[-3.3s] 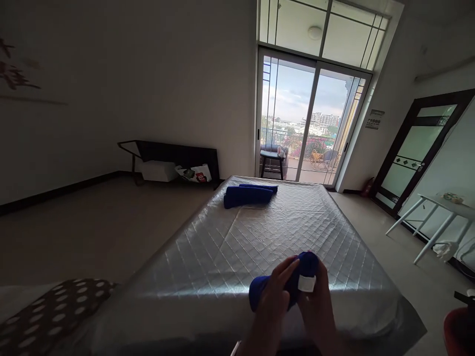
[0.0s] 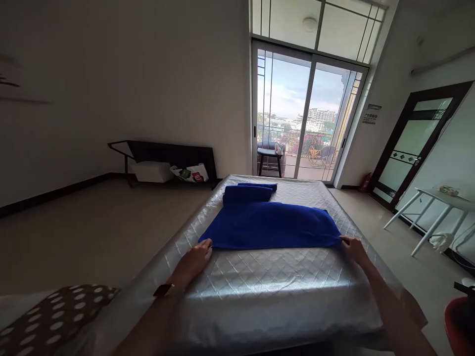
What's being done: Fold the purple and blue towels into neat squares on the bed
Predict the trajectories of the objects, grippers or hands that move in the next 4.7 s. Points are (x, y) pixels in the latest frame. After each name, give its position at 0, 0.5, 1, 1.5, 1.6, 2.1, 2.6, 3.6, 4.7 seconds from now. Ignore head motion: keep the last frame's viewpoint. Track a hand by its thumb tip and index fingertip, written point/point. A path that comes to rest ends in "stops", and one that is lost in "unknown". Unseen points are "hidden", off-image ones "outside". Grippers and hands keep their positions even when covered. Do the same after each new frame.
blue towel with white tag: (272, 226) (273, 239) (275, 245) stops
left hand: (211, 247)/(214, 249) (197, 271)/(202, 271) unknown
right hand: (343, 238)/(336, 237) (350, 256)/(344, 256) (353, 265)/(347, 265) (280, 250)/(280, 237) (284, 249)/(285, 237) (264, 227)/(266, 219) (300, 221)/(305, 216) (282, 223)/(284, 217) (322, 223)/(326, 217)

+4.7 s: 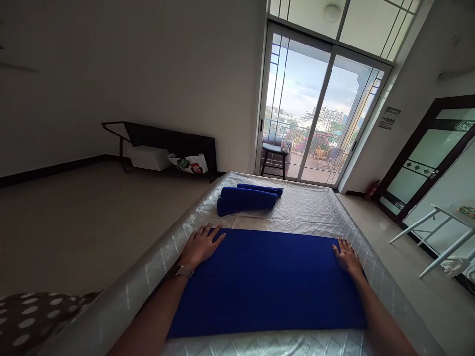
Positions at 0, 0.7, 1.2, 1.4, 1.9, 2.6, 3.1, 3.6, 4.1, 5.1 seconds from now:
left hand: (223, 236)/(219, 225) (221, 235)/(218, 224) (222, 235)/(219, 224) (221, 235)/(218, 224) (221, 235)/(218, 224) (219, 234)/(216, 224) (218, 235)/(216, 224) (219, 233)/(217, 223) (219, 233)/(217, 223) (201, 264)/(201, 247)
right hand: (334, 244)/(339, 236) (334, 244)/(339, 236) (305, 243)/(306, 233) (269, 250)/(271, 238) (335, 245)/(337, 237) (273, 242)/(277, 231) (333, 245)/(337, 237) (309, 246)/(311, 235) (315, 264)/(320, 251) (346, 266)/(351, 254)

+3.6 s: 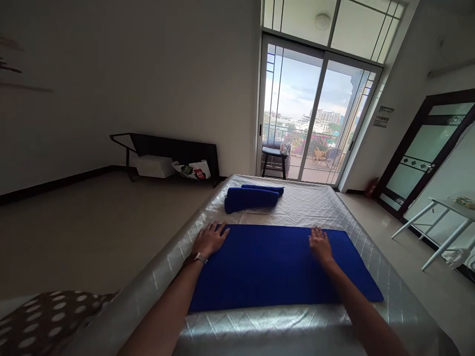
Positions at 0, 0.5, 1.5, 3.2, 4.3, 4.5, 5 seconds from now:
left hand: (228, 228)/(225, 220) (227, 228)/(225, 220) (214, 255)/(212, 241) (220, 228)/(217, 225) (229, 231)/(227, 222) stops
right hand: (310, 236)/(312, 227) (316, 252)/(321, 241) (345, 253)/(350, 243) (334, 235)/(336, 228) (262, 239)/(264, 229) (298, 237)/(299, 227) (332, 234)/(336, 228)

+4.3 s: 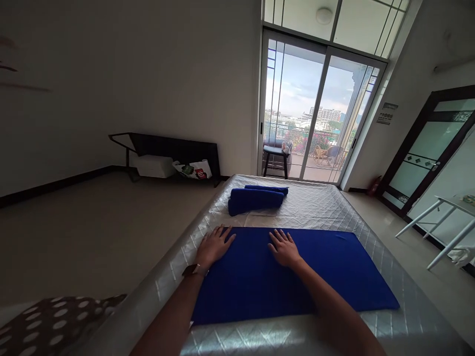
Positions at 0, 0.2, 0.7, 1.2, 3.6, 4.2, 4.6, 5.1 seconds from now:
right hand: (269, 243)/(270, 232) (305, 240)/(305, 230) (340, 236)/(343, 229) (320, 234)/(321, 225) (327, 255)/(329, 246) (362, 271)/(369, 259) (318, 247)/(318, 235) (344, 237)/(345, 230)

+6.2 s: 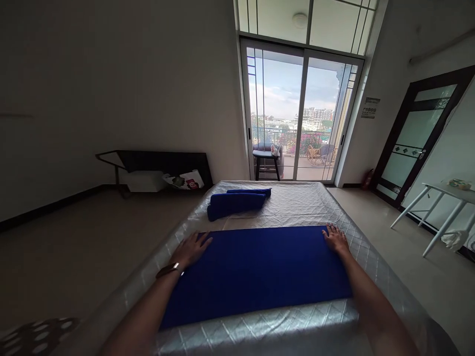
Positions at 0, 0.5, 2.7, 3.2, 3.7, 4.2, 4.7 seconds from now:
blue towel with white tag: (264, 270) (264, 270) (257, 270) (254, 271) (250, 270) (233, 269) (219, 276)
left hand: (209, 240)/(207, 230) (211, 238)/(209, 230) (373, 297)/(364, 292) (368, 287)/(362, 287) (348, 270)/(342, 267) (211, 285)/(209, 296) (140, 319)/(139, 329)

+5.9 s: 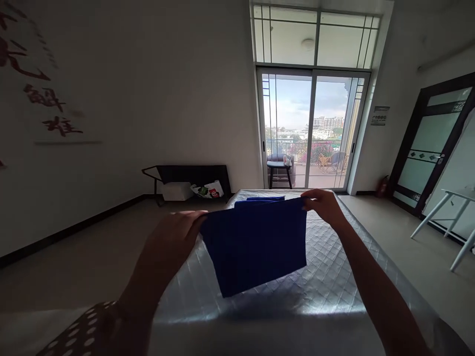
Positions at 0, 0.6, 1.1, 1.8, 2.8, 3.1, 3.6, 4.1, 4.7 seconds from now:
blue towel with white tag: (257, 243) (268, 246) (307, 270) (276, 263) (273, 259) (271, 276) (278, 273) (278, 234) (279, 258)
left hand: (206, 221)/(207, 213) (216, 212)/(217, 211) (249, 250)/(247, 244) (235, 282)/(238, 286) (229, 278)/(230, 276) (214, 263)/(216, 261) (231, 223)/(230, 222) (233, 238)/(233, 238) (236, 281)/(237, 282)
right hand: (301, 200)/(299, 196) (324, 209)/(321, 205) (356, 206)/(352, 201) unknown

